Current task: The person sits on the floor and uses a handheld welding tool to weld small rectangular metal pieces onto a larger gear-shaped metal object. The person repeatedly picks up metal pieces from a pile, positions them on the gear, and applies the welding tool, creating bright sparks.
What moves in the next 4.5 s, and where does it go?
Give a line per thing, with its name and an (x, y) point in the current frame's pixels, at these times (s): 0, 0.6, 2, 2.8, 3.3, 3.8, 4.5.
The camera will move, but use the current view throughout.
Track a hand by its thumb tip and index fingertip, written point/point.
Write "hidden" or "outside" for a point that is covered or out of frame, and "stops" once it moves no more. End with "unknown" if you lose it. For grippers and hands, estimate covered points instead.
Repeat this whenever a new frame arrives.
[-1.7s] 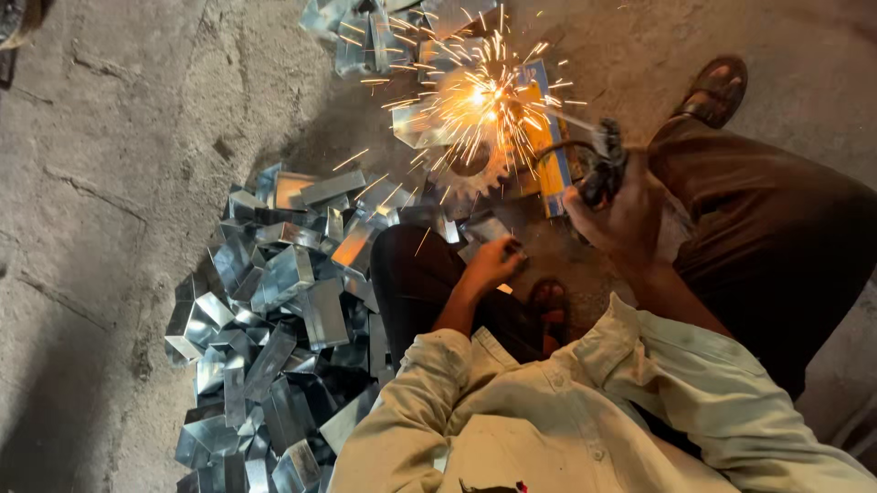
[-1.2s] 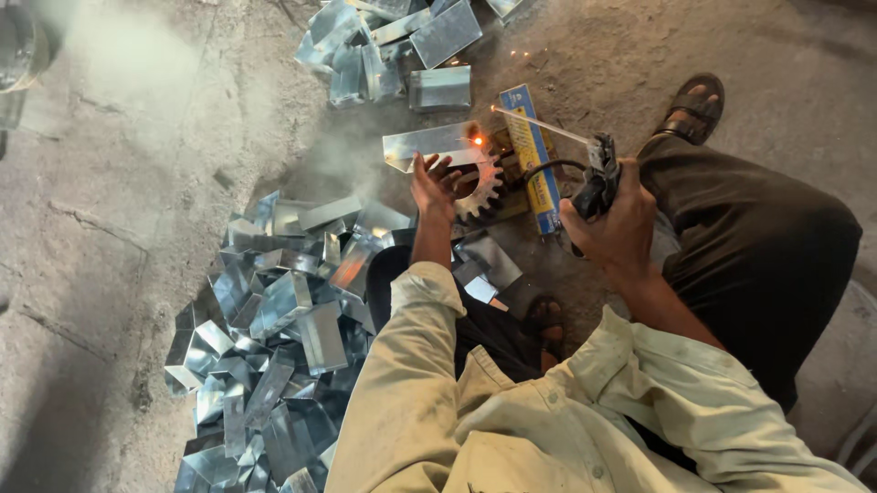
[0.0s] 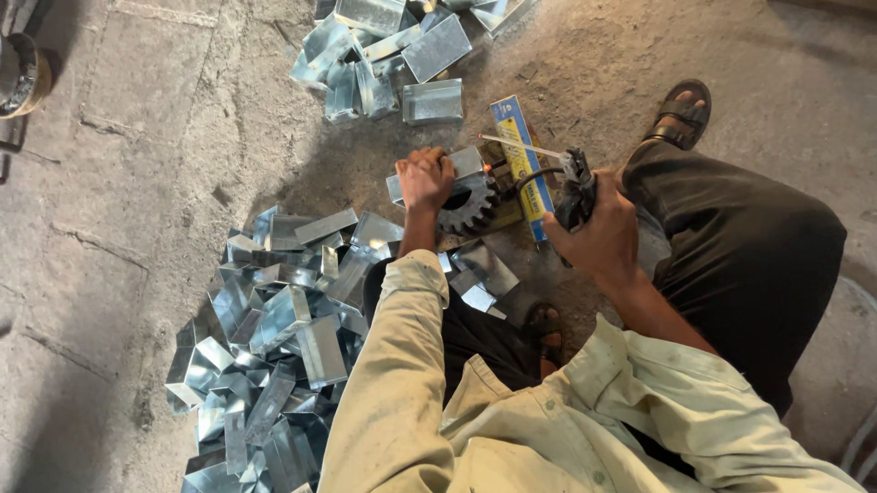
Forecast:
welding electrode holder with rod: (575, 192) (569, 191) (568, 194) (593, 184) (588, 178) (584, 179) (580, 184)
folded sheet metal box: (438, 174) (438, 171) (438, 171) (438, 171) (438, 171) (438, 171) (436, 141)
left hand: (446, 156)/(443, 154) (516, 293)/(517, 282) (515, 287)/(512, 277) (518, 282)/(515, 274) (476, 402)/(467, 389) outside (446, 164)/(422, 149)
right hand: (547, 214)/(584, 188) (543, 213)/(580, 181) (542, 218)/(576, 189) (561, 204)/(597, 188) (557, 197)/(594, 183) (553, 199)/(588, 181) (549, 203)/(584, 184)

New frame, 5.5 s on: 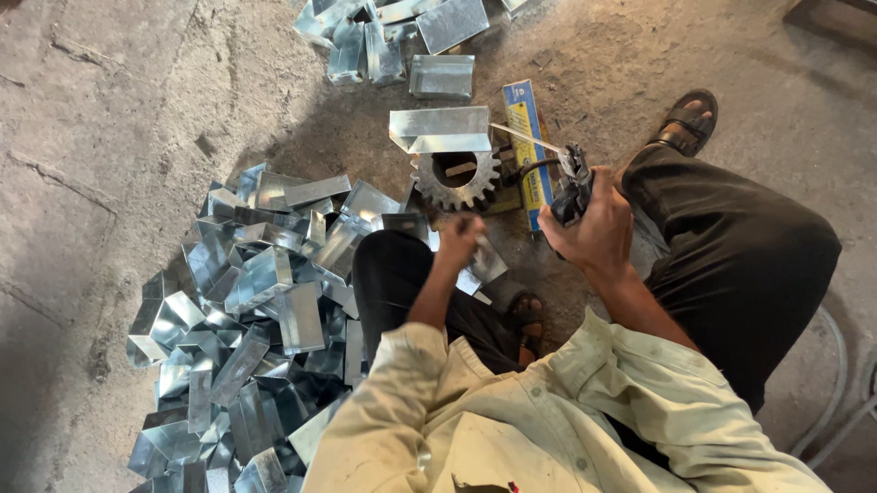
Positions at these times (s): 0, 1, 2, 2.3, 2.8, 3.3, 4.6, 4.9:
welding electrode holder with rod: (573, 189) (577, 191) (598, 177) (600, 173) (605, 183) (585, 182) (557, 186) (561, 194)
folded sheet metal box: (440, 130) (440, 130) (440, 130) (440, 130) (397, 29) hidden hidden hidden
folded sheet metal box: hidden hidden hidden hidden hidden hidden (302, 426) (298, 336)
left hand: (480, 221)/(479, 221) (519, 278)/(513, 271) (510, 255)/(507, 245) (456, 192)/(459, 194) (386, 37)/(394, 24) (361, 215)/(353, 204) (346, 369)/(336, 369) (276, 336)/(272, 338)
right hand: (544, 208)/(580, 180) (548, 210)/(584, 182) (566, 200)/(598, 182) (566, 198)/(605, 183) (571, 197)/(611, 176) (552, 202)/(589, 183) (529, 204)/(562, 190) (533, 212)/(567, 196)

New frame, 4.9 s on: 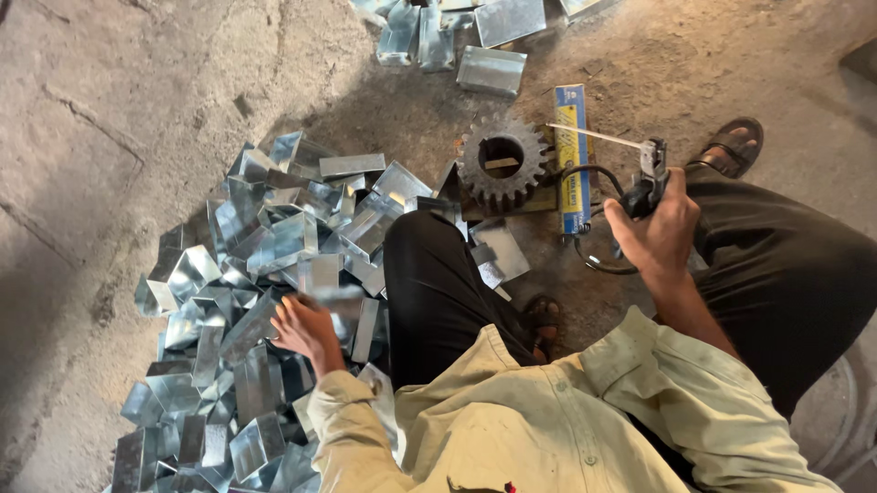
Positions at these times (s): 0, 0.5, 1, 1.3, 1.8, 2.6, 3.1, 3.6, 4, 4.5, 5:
welding electrode holder with rod: (645, 183) (671, 174) (660, 174) (656, 184) (649, 189) (664, 180) (644, 189) (641, 190) (641, 185) (663, 175) (660, 178)
folded sheet metal box: (329, 304) (458, 139) (496, 126) (502, 125) (504, 125) (506, 123) (510, 123) (513, 122) (511, 121) (516, 113) (522, 125)
left hand: (307, 301)/(303, 303) (387, 143)/(390, 137) (452, 135)/(449, 105) (461, 172)/(449, 138) (486, 179)/(494, 132) (492, 176)/(495, 129) (487, 177)/(495, 129) (489, 178)/(494, 128) (498, 172)/(492, 134) (494, 167)/(494, 123) (495, 146)/(487, 109)
right hand: (611, 200)/(651, 186) (631, 188)/(676, 180) (624, 190)/(667, 176) (623, 197)/(669, 176) (617, 204)/(664, 186) (625, 199)/(667, 186) (612, 205)/(658, 184) (612, 206)/(656, 183) (610, 205)/(638, 194) (628, 190)/(666, 179) (625, 196)/(672, 182)

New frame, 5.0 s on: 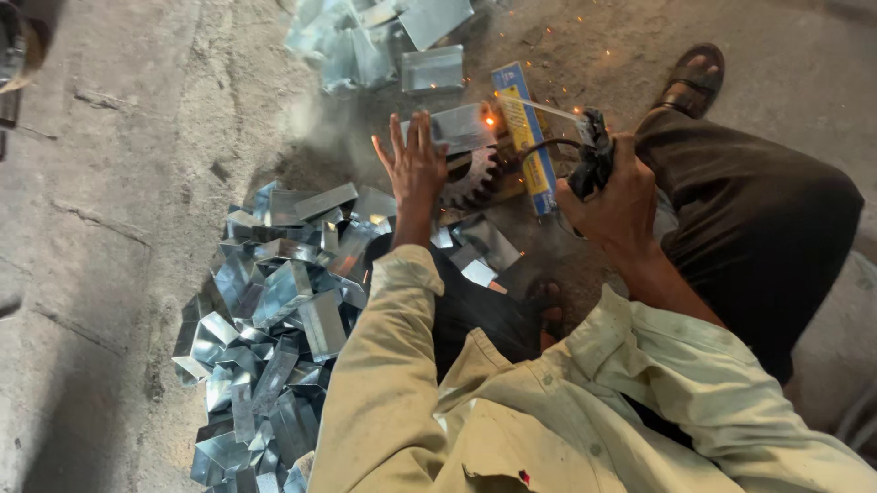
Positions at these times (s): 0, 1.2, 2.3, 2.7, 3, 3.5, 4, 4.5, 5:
welding electrode holder with rod: (592, 155) (586, 161) (571, 162) (571, 164) (579, 167) (576, 166) (577, 165) stops
left hand: (445, 149)/(425, 115) (445, 145)/(443, 113) (544, 308)/(545, 279) (527, 287)/(522, 269) stops
right hand: (562, 180)/(605, 156) (557, 183)/(597, 157) (545, 185)/(583, 150) (548, 189)/(585, 156) (549, 185)/(588, 158) (548, 187)/(586, 157) (550, 191)/(582, 166) (558, 181)/(596, 157) (553, 185)/(594, 150)

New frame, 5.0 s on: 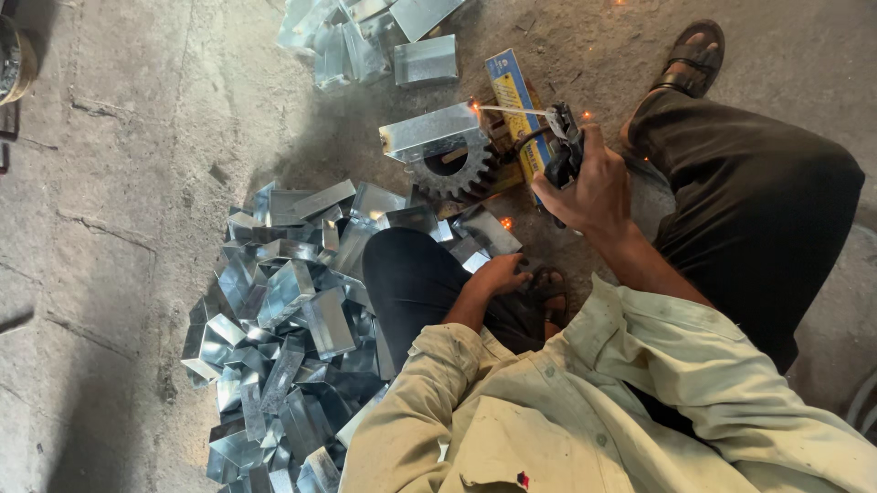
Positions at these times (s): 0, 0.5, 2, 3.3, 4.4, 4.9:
folded sheet metal box: (430, 131) (430, 131) (454, 148) (411, 121) stops
left hand: (530, 277)/(521, 261) (531, 275)/(527, 260) (451, 147)/(433, 125) (429, 168)/(419, 125) (434, 156)/(415, 128) (439, 156)/(414, 125)
right hand: (536, 174)/(574, 135) (544, 169)/(575, 148) (545, 165)/(585, 141) (524, 179)/(561, 146) stops

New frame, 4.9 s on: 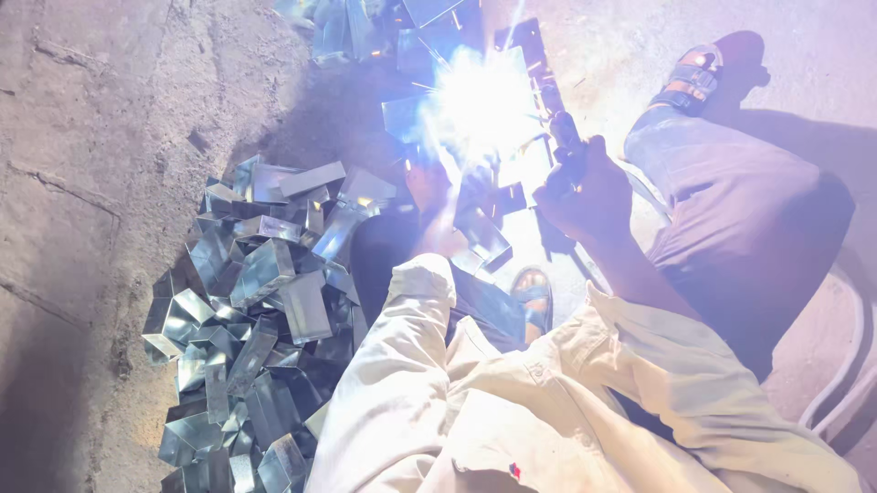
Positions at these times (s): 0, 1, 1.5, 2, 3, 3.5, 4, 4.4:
welding electrode holder with rod: (566, 153) (590, 146) (577, 152) (587, 155) (559, 154) stops
folded sheet metal box: (430, 114) (445, 118) (444, 135) (453, 138) (434, 122) stops
left hand: (443, 152)/(422, 118) (439, 129)/(421, 87) (442, 129)/(425, 109) (436, 153)/(440, 148) (490, 247)/(481, 228) (510, 265)/(509, 246) stops
right hand: (537, 184)/(571, 156) (555, 166)/(596, 149) (547, 171)/(586, 150) (553, 173)/(595, 149) (532, 174)/(569, 136) (534, 178)/(566, 146) stops

